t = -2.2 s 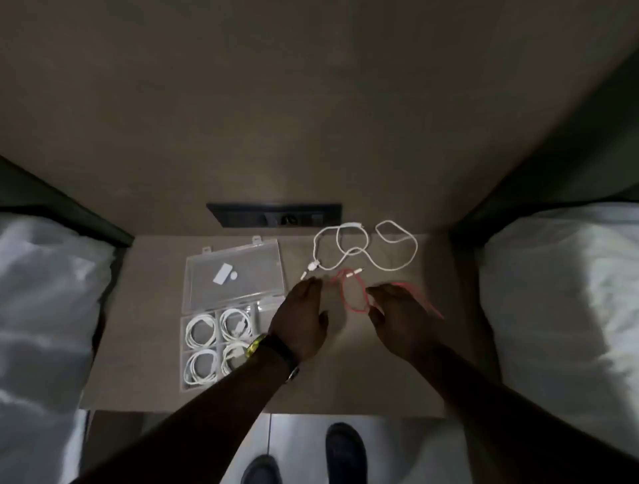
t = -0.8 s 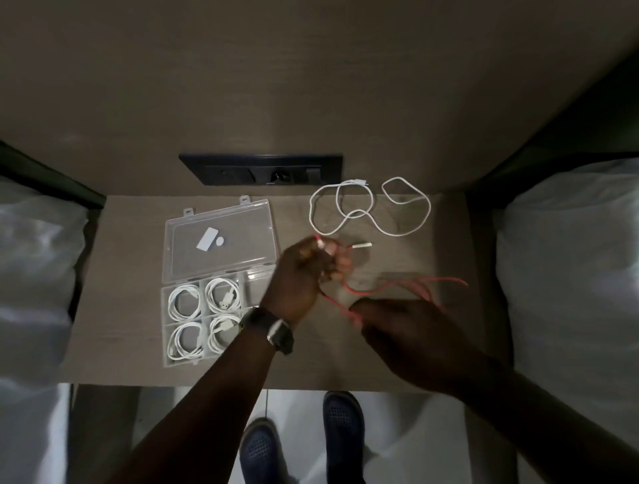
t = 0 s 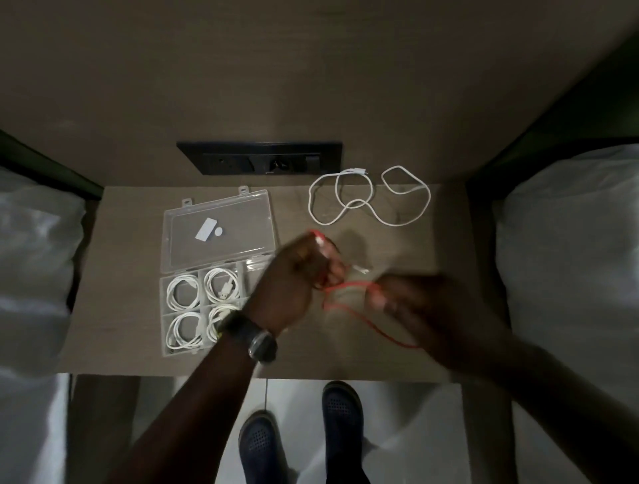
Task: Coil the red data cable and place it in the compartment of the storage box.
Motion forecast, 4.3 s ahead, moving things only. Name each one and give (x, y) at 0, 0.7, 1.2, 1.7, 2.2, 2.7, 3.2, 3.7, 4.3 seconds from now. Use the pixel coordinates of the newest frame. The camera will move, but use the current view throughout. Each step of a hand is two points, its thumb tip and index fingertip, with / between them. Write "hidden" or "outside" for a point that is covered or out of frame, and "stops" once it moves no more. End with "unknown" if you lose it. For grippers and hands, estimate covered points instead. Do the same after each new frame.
red data cable: (347, 285) (356, 297) (339, 262) (342, 247) (307, 273) (304, 287) (307, 295) (281, 293) (255, 291)
left hand: (325, 247)/(339, 260) (334, 243)/(351, 260) (311, 211)/(326, 215) (335, 229)/(365, 254) (292, 241)/(311, 250) (284, 259)/(303, 264) (294, 269)/(305, 278) (279, 284)/(295, 294) (239, 283)/(245, 282)
right hand: (374, 295)/(364, 299) (404, 309)/(392, 315) (360, 293)/(358, 306) (357, 219)/(362, 222) (319, 297)/(325, 290) (305, 310)/(316, 297) (310, 303)/(314, 274) (292, 328)/(273, 298) (247, 297)/(237, 286)

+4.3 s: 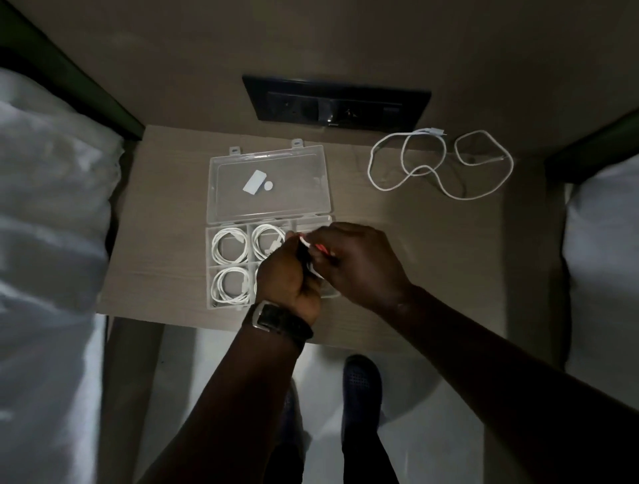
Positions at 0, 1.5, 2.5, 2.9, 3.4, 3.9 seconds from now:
red data cable: (321, 250) (310, 276) (312, 280) stops
left hand: (300, 240)/(310, 239) (279, 277)/(281, 256) (285, 284)/(290, 271) (286, 292)/(293, 270) (291, 275)/(292, 269) (312, 290)/(306, 284)
right hand: (314, 255)/(304, 241) (327, 272)/(320, 266) (322, 268)/(317, 263) (321, 268)/(319, 262) (321, 267)/(320, 265) (311, 256)/(329, 266)

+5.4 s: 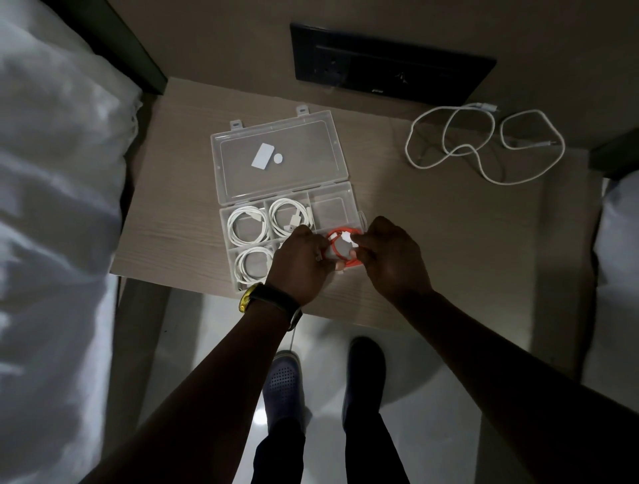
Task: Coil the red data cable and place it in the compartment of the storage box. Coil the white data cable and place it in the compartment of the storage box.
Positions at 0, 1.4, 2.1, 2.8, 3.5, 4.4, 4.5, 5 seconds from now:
red data cable: (344, 247) (346, 252) (361, 248) (376, 245) stops
white data cable: (483, 145) (483, 145) (488, 143) (576, 170) (502, 194) (461, 218) (456, 219) (482, 179)
left hand: (340, 263)/(330, 258) (323, 263)/(331, 242) (378, 239)/(394, 231) (492, 227)/(497, 250) (486, 220)/(502, 194) (439, 136)/(470, 121) (447, 158)/(472, 160) (455, 160)/(483, 152)
right hand: (363, 252)/(357, 242) (366, 248)/(361, 230) (432, 173)/(431, 156) outside (513, 187)/(497, 181) (461, 254)/(444, 247) (480, 254)/(456, 247) (480, 183)/(459, 194)

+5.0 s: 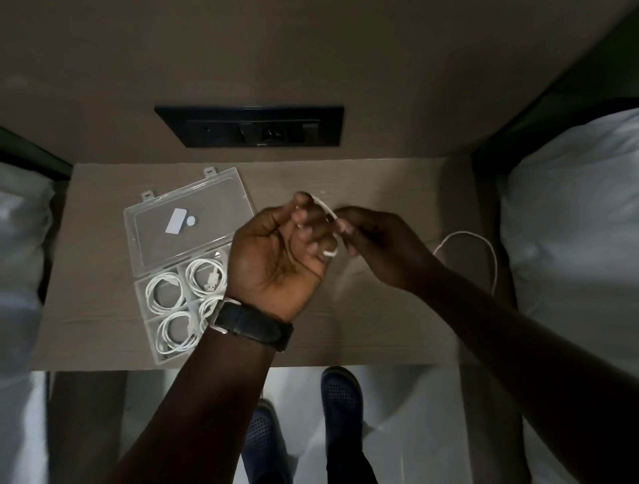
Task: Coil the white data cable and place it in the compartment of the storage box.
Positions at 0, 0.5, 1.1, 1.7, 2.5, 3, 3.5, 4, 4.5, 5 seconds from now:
white data cable: (329, 220) (310, 261) (254, 252) (215, 288) (329, 269) (194, 261) (106, 270) (112, 253) (101, 283) (155, 269)
left hand: (300, 208)/(307, 202) (317, 236)/(345, 245) (259, 223)/(275, 216) (249, 236)/(269, 241) (328, 233)/(348, 261) (256, 221)/(276, 236) (230, 232)/(256, 246) (246, 245)/(264, 241) (219, 261)/(239, 257) (168, 328)/(166, 325)
right hand: (337, 221)/(327, 231) (327, 226)/(339, 210) (307, 289)/(301, 281) (304, 237)/(297, 240) (348, 218)/(351, 218) (287, 296)/(275, 275) (259, 270)/(270, 251) (256, 277)/(238, 261) (216, 290)/(221, 284) (268, 267)/(261, 258)

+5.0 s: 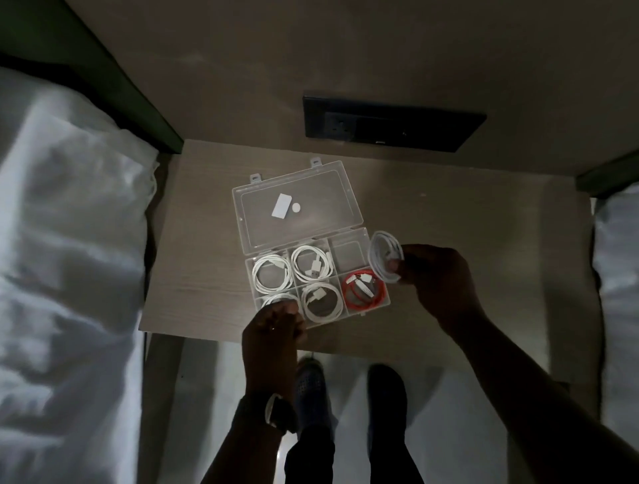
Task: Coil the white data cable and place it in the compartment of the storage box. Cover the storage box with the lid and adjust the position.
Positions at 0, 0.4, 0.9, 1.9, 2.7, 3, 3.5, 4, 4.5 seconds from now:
white data cable: (385, 256) (344, 255) (344, 252) (359, 248) (339, 247) stops
clear plastic storage box with hinged lid: (308, 245) (308, 245) (308, 245) (308, 245) (310, 245) (301, 250) (314, 261) (314, 262) (319, 248)
left hand: (295, 309)/(302, 306) (336, 265)/(334, 236) (343, 266)/(337, 224) (348, 259)/(346, 249) (288, 232)/(283, 220) (250, 260)/(248, 244) (242, 272)/(250, 251) (302, 313)/(278, 263) (304, 293)/(281, 246)
right hand: (392, 263)/(387, 254) (354, 250)/(354, 245) (358, 246)/(362, 241) (369, 260)/(363, 234) (366, 208)/(362, 193) (352, 190)/(348, 182) (377, 250)/(367, 236) (360, 293)/(362, 250) (361, 279)/(369, 244)

